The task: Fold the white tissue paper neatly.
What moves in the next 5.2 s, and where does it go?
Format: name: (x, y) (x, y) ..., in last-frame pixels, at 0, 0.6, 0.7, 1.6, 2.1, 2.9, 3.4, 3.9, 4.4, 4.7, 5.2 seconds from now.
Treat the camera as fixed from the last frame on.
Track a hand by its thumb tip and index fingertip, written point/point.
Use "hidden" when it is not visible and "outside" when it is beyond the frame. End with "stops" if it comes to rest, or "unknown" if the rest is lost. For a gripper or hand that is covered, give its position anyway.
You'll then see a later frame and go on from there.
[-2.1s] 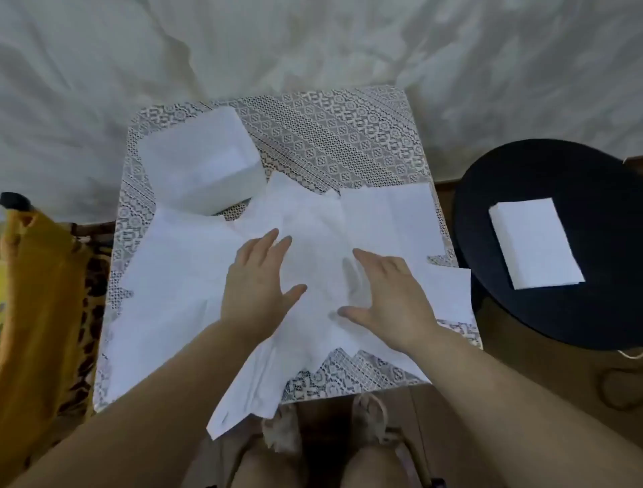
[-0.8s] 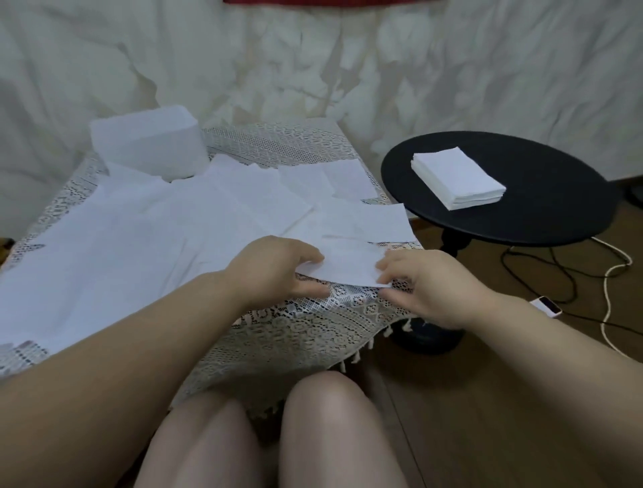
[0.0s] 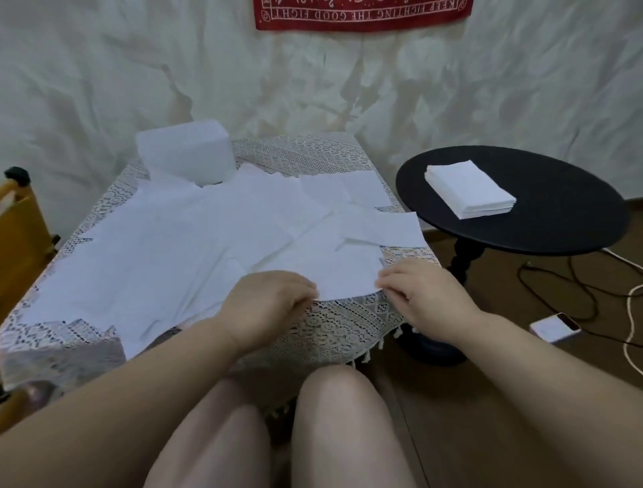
white tissue sheet: (342, 274) (340, 287) (340, 287) (340, 287) hidden hidden hidden hidden hidden hidden hidden
white tissue sheet: (382, 227) (374, 226) (373, 228) (336, 236) (339, 267) (340, 276) (337, 271) (353, 212) (352, 271) stops
left hand: (315, 297)/(307, 308) (350, 241)/(348, 237) (347, 233)/(344, 236) (299, 223)/(298, 216) (297, 260)/(287, 235) (321, 304)/(314, 280) (303, 297)/(299, 303) (306, 222)/(311, 221) (316, 298)/(314, 299) (317, 294)/(318, 291) (315, 296)/(316, 298)
right hand: (385, 298)/(381, 297) (375, 246)/(387, 232) (376, 244)/(391, 236) (371, 206)/(370, 204) (375, 253)/(375, 230) (375, 281)/(382, 267) (378, 292)/(379, 291) (405, 225)/(406, 231) (389, 295)/(396, 293) (391, 292)/(392, 293) (393, 288)/(394, 292)

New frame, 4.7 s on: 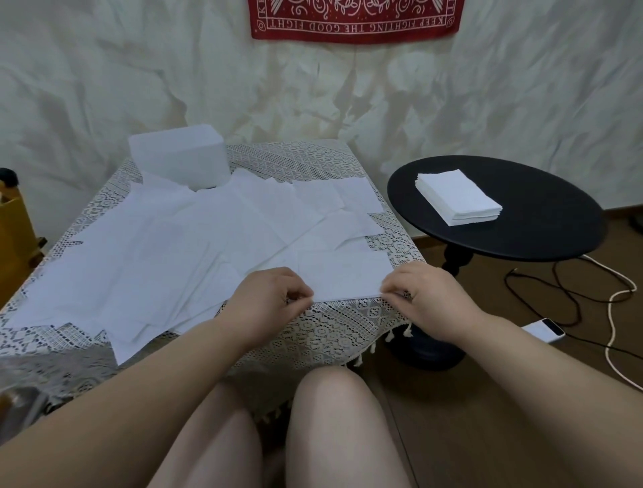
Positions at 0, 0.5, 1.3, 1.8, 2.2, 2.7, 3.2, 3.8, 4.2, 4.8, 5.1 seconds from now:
white tissue sheet: (340, 195) (340, 195) (340, 195) (340, 195) (340, 195) (334, 196) (344, 197) (306, 226) (300, 216) (325, 222) (346, 190)
left hand: (311, 299)/(312, 296) (309, 301)/(310, 303) (312, 303)/(309, 310) (309, 202)/(312, 190) (305, 215)/(307, 202) (319, 198)/(319, 185) (329, 192)/(320, 158) (311, 178)/(296, 162) (272, 181)/(281, 178) (291, 191)/(290, 193) (304, 215)/(309, 212)
right hand: (384, 297)/(385, 297) (386, 292)/(387, 297) (387, 307)/(386, 304) (344, 201)/(353, 194) (349, 201)/(347, 209) (346, 203)/(343, 205) (355, 160)/(355, 163) (314, 186)/(309, 151) (312, 200)/(306, 172) (370, 205)/(369, 206) (400, 204)/(396, 204)

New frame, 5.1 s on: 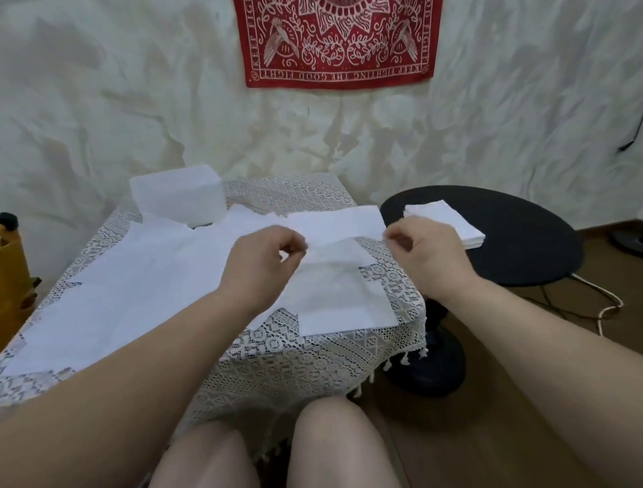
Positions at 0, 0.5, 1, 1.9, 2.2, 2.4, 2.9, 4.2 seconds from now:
white tissue sheet: (339, 225) (345, 305) (343, 306) (333, 305) stops
white tissue sheet: hidden hidden hidden (273, 244) (273, 244) (273, 244) (272, 237) (288, 264)
left hand: (300, 250)/(305, 248) (303, 329)/(310, 328) (308, 339)/(306, 340) (280, 293)/(274, 271) (265, 289)/(244, 259) (268, 293)/(248, 261) (239, 271)/(238, 261) (255, 229)/(259, 221)
right hand: (390, 237)/(386, 237) (393, 325)/(388, 320) (394, 328)/(388, 321) (347, 277)/(346, 261) (305, 259)/(310, 233) (310, 258)/(301, 243) (292, 240)/(281, 235) (304, 238)/(301, 236)

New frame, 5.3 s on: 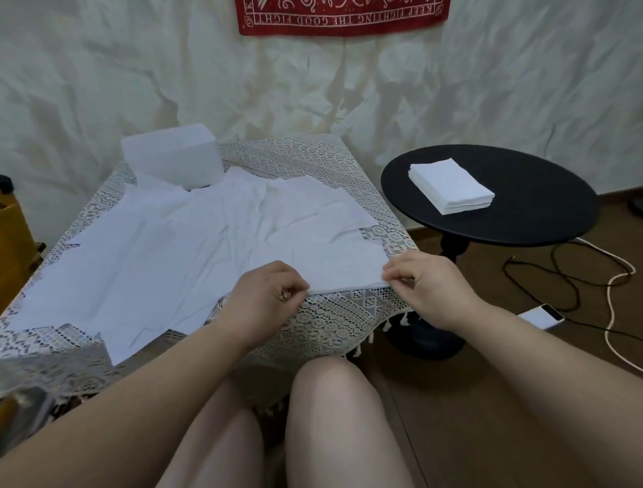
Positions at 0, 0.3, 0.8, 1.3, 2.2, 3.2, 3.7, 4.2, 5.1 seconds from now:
white tissue sheet: hidden hidden hidden (300, 198) (300, 198) (317, 204) (291, 194) (285, 217) (334, 217)
left hand: (303, 295)/(307, 293) (305, 298)/(304, 292) (307, 294)/(304, 285) (309, 283)/(313, 265) (284, 227)/(278, 208) (288, 232)/(285, 212) (267, 165)/(263, 191) (251, 164)/(266, 155) (294, 246)/(299, 245)
right hand: (390, 282)/(383, 280) (380, 286)/(378, 281) (364, 287)/(367, 284) (363, 278)/(364, 276) (313, 213)/(319, 198) (356, 194)/(351, 192) (339, 141)/(340, 160) (292, 193)/(291, 198) (382, 230)/(380, 229)

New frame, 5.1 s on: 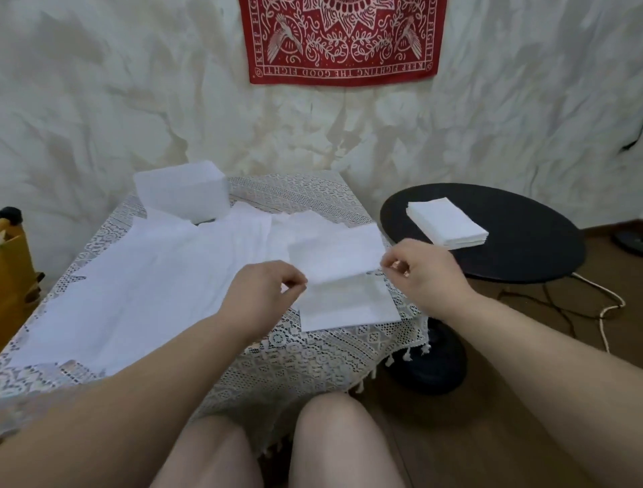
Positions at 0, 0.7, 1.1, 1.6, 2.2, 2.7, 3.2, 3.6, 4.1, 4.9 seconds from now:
white tissue sheet: (340, 254) (343, 301) (346, 299) (343, 299) (347, 305) stops
white tissue sheet: hidden (335, 253) (335, 253) (335, 253) (335, 253) (329, 251) (314, 208) (308, 236) (315, 237) (345, 282)
left hand: (302, 281)/(306, 280) (311, 332)/(307, 314) (311, 325)/(299, 306) (314, 306)/(314, 295) (306, 286)/(305, 264) (317, 239)/(315, 229) (299, 185)/(300, 188) (292, 183)/(296, 186) (294, 202)/(300, 178) (302, 291)/(307, 290)
right hand: (386, 266)/(383, 265) (382, 324)/(387, 314) (382, 317)/(389, 308) (372, 312)/(374, 301) (355, 275)/(356, 265) (350, 238)/(334, 225) (339, 205)/(341, 191) (321, 205)/(322, 193) (326, 221)/(327, 227) (389, 289)/(382, 288)

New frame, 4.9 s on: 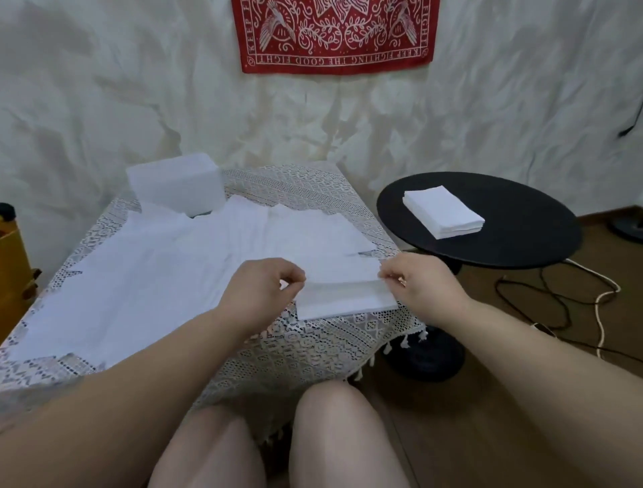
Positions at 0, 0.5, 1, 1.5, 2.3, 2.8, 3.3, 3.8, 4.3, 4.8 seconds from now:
white tissue sheet: (342, 271) (340, 289) stops
white tissue sheet: hidden (329, 237) (329, 237) (329, 237) (329, 237) (329, 237) (327, 226) (343, 234) (292, 186) (305, 213)
left hand: (299, 281)/(304, 279) (303, 316)/(304, 315) (309, 318)/(295, 294) (307, 315)/(298, 297) (312, 302)/(306, 273) (300, 271)/(295, 246) (334, 247)/(319, 227) (330, 238)/(325, 248) (282, 155)/(284, 159) (260, 158)/(260, 174)
right hand: (385, 277)/(379, 276) (386, 303)/(383, 305) (379, 304)/(389, 296) (390, 307)/(392, 306) (373, 289)/(365, 283) (357, 254)/(347, 244) (354, 242)/(329, 230) (371, 226)/(359, 213) (347, 205)/(341, 186) (330, 202)/(337, 166)

